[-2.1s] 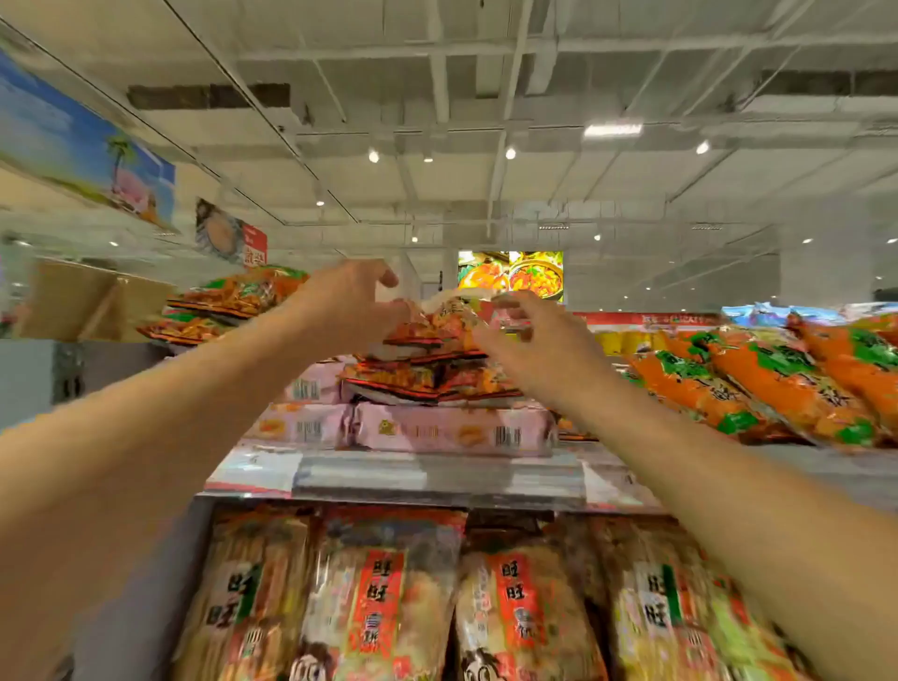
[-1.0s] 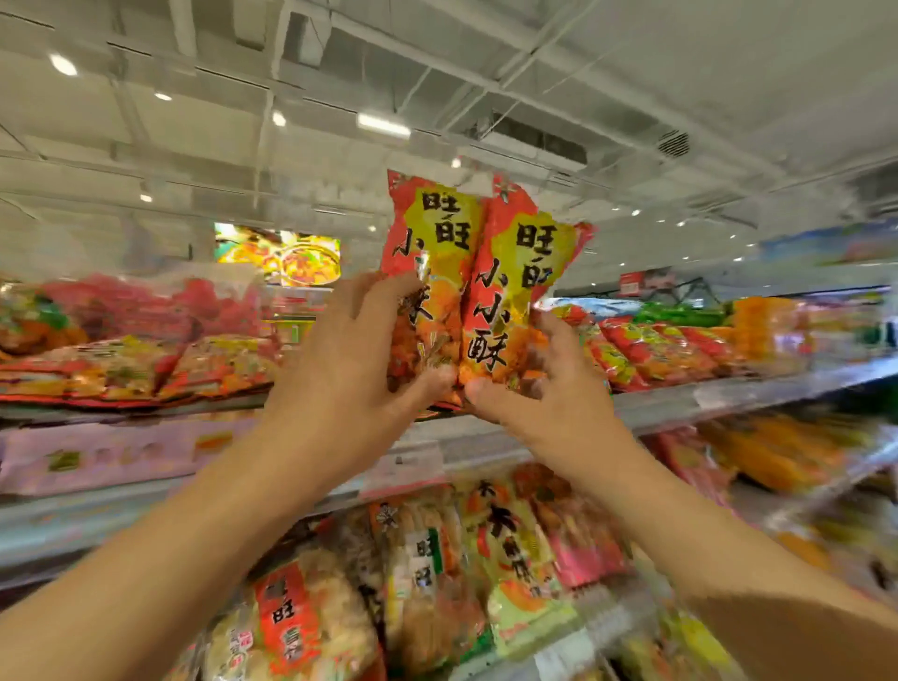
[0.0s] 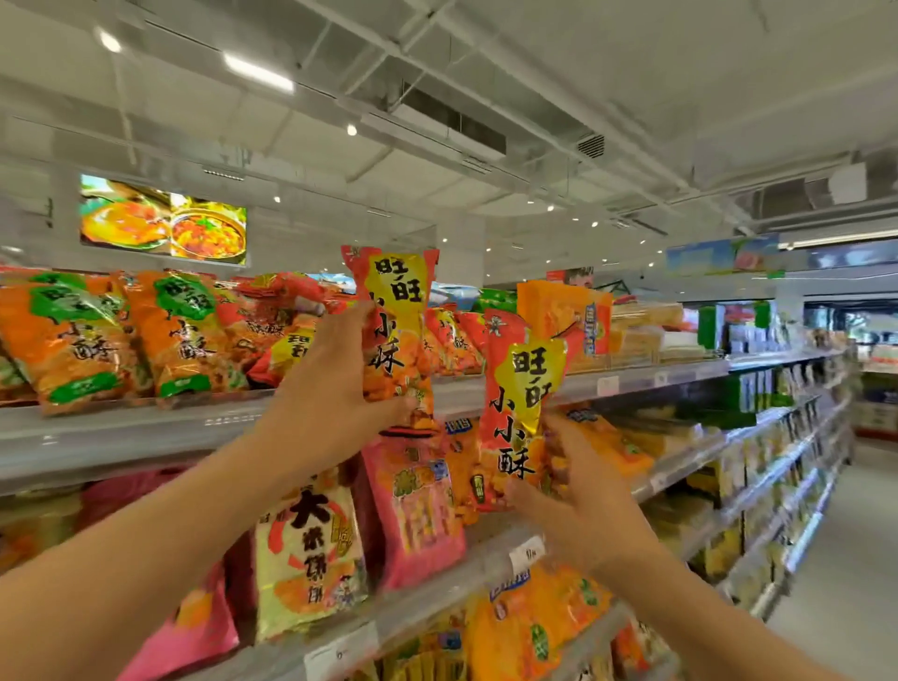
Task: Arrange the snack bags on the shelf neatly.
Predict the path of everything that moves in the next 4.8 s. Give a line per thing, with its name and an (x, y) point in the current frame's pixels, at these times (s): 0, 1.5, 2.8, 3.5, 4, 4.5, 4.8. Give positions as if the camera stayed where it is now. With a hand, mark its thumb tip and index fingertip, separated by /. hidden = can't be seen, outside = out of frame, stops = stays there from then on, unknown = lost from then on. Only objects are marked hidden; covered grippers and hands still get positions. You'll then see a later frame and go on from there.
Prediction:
red and yellow snack bag: (393, 330) (436, 344) hidden hidden hidden hidden hidden
red and yellow snack bag: (519, 407) (468, 334) hidden hidden hidden hidden hidden
left hand: (416, 398)/(375, 296) (479, 359)/(419, 311) unknown
right hand: (502, 474)/(525, 406) (468, 352)/(474, 315) unknown

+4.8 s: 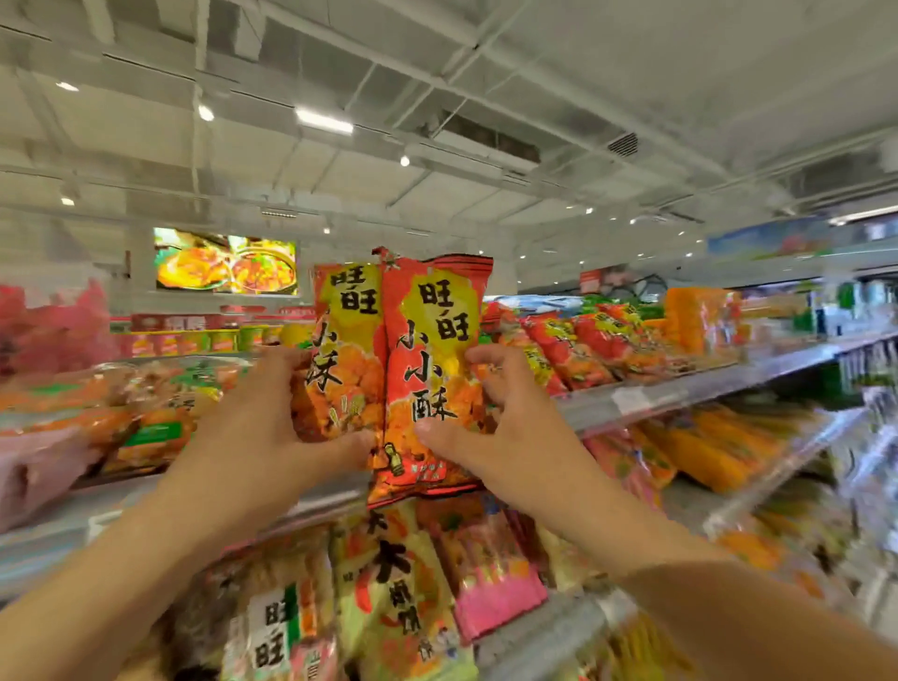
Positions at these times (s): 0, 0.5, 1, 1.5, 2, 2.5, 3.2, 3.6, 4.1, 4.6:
red and yellow snack bag: (344, 358) (657, 371) (593, 315) (580, 351) stops
red and yellow snack bag: (432, 372) (702, 383) (620, 313) (597, 342) (600, 344) stops
left hand: (377, 448)/(334, 362) (672, 419)/(637, 365) (615, 343)/(579, 313) (598, 372)/(558, 351) (602, 371)/(556, 348) (483, 452)/(451, 413) outside outside outside outside
right hand: (414, 431)/(454, 355) (714, 423)/(717, 379) (627, 336)/(631, 304) (616, 356)/(603, 338) (628, 362)/(611, 336) (566, 430)/(543, 375) (133, 579)/(140, 501) outside outside outside

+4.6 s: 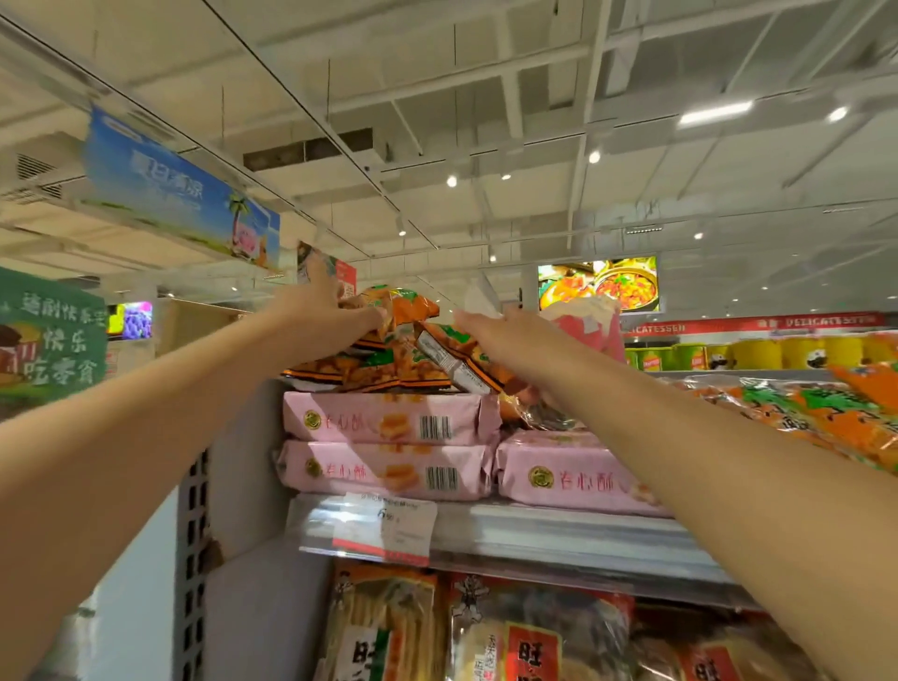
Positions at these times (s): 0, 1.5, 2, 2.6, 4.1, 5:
orange and green snack bag: (362, 316) outside outside outside outside outside
orange and green snack bag: (470, 358) outside outside outside outside outside
left hand: (385, 309)/(335, 281) outside outside outside outside (544, 613)/(521, 520)
right hand: (453, 308)/(479, 332) outside outside outside outside (704, 582)/(660, 468)

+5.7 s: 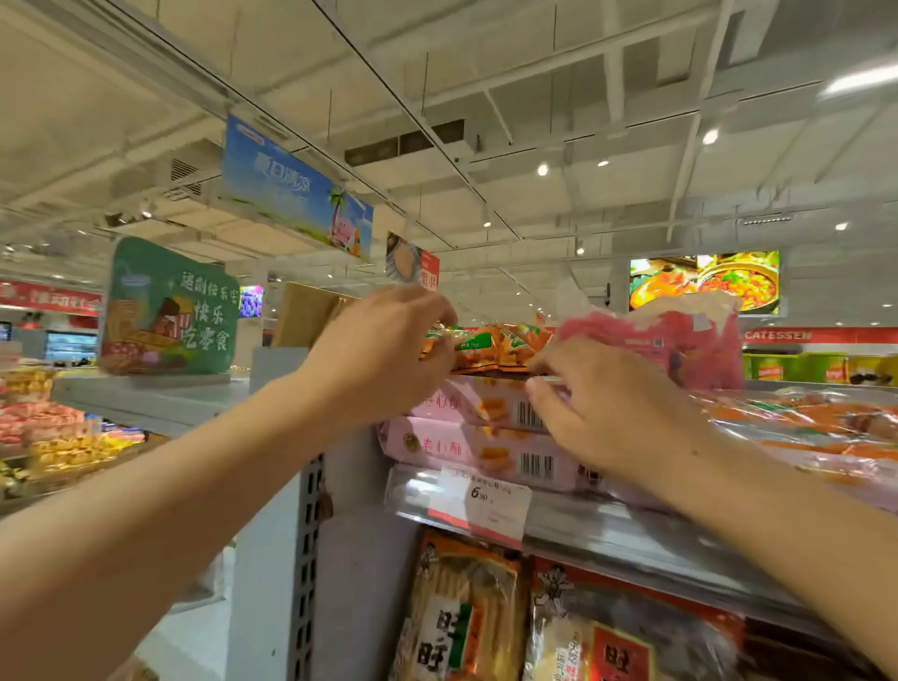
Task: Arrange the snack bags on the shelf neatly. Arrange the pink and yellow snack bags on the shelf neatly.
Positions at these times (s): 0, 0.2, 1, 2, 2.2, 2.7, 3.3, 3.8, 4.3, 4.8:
orange and green snack bag: (442, 345) (438, 345) (439, 278) hidden hidden outside outside outside stops
orange and green snack bag: (505, 347) (490, 346) (514, 278) hidden hidden outside outside outside stops
left hand: (450, 332)/(450, 321) (436, 315)/(418, 302) (452, 290)/(421, 291) unknown
right hand: (529, 377)/(531, 379) (497, 339)/(515, 327) (492, 296)/(530, 284) unknown

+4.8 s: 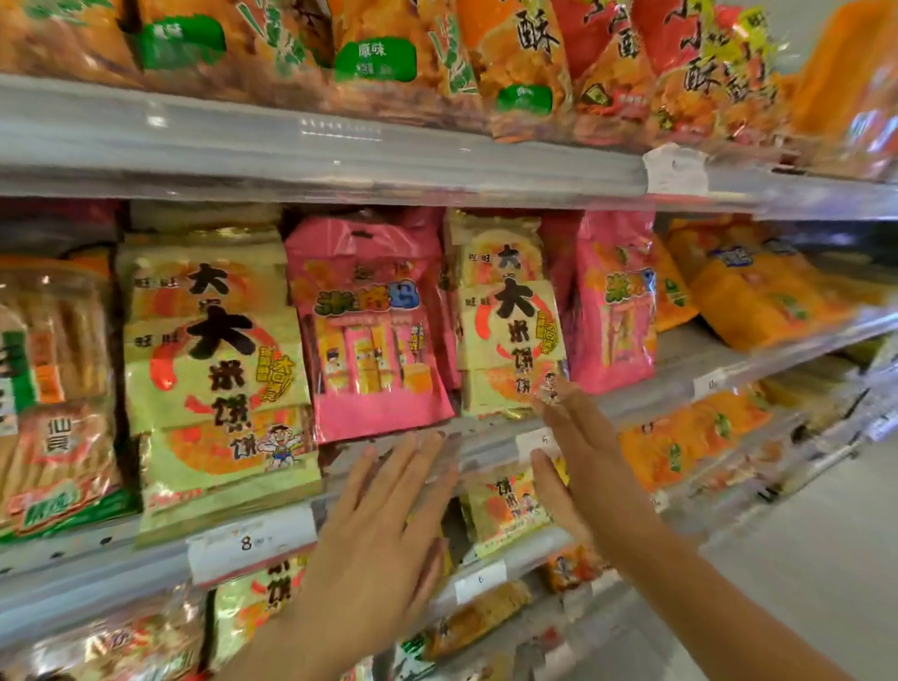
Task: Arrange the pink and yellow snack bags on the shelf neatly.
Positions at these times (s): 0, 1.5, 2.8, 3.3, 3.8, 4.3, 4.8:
pink rice stick bag: (372, 334) (381, 328) (69, 377) (126, 380) (203, 366) (485, 371) (506, 318)
yellow rice cracker bag: (512, 341) (537, 341) (380, 364) (375, 358) stops
left hand: (439, 543)/(447, 469) (409, 388)/(322, 379) (92, 471)/outside (140, 470)/(22, 446) (208, 462)/(93, 407) (498, 468)/(443, 393) (529, 359)/(502, 335)
right hand: (536, 456)/(534, 401) (516, 361)/(533, 357) (393, 384)/(407, 366) (385, 368)/(409, 350) (381, 368)/(404, 331) (500, 431)/(512, 393) (545, 340)/(538, 320)

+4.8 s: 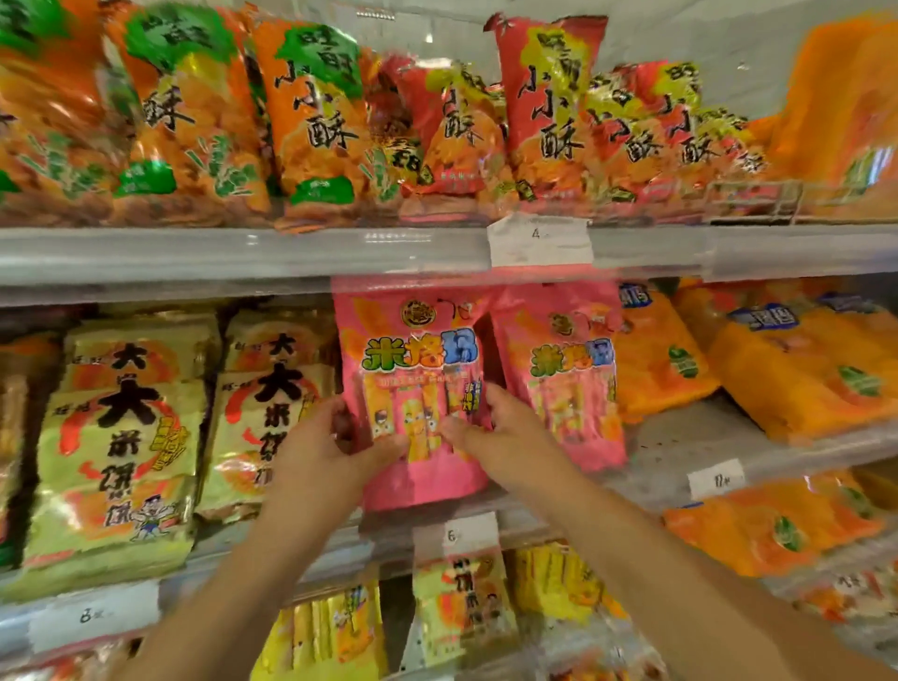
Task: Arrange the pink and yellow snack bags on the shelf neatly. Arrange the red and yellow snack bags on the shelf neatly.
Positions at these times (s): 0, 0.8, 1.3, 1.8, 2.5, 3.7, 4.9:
left hand: (409, 442)/(381, 414) (411, 443)/(374, 397) (294, 543)/(296, 488) outside outside outside outside
right hand: (437, 421)/(443, 397) (428, 469)/(411, 412) (385, 487)/(371, 437) outside outside outside outside

